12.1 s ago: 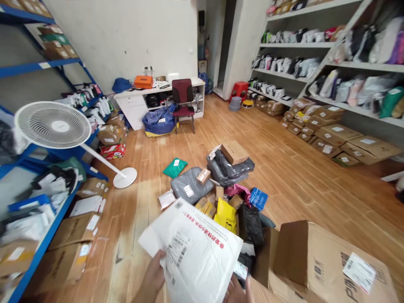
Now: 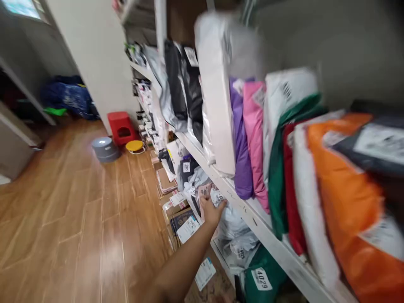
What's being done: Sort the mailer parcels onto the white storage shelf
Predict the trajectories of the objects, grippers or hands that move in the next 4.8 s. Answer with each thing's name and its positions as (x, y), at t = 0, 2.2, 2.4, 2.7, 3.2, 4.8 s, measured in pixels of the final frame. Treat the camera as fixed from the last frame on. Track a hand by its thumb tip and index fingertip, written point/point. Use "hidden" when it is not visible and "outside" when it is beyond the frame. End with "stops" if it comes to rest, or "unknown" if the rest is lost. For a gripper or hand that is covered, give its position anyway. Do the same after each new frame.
pale pink mailer: hidden (220, 190) (220, 190) (220, 190) (207, 187) (229, 195)
light grey crumpled mailer: (231, 221) (247, 203) (247, 206) (240, 210) (226, 216) (226, 216)
left hand: (222, 202)/(213, 195) (233, 204)/(243, 202) (238, 213)/(242, 215) unknown

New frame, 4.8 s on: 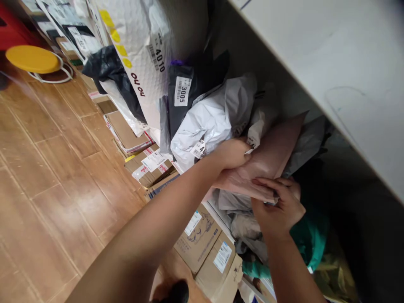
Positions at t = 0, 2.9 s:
pale pink mailer: (265, 162) (255, 152)
small off-white mailer: (258, 128) (255, 114)
left hand: (250, 156)/(245, 156) (233, 139)/(248, 133)
right hand: (260, 188)/(256, 181) (249, 178)/(267, 156)

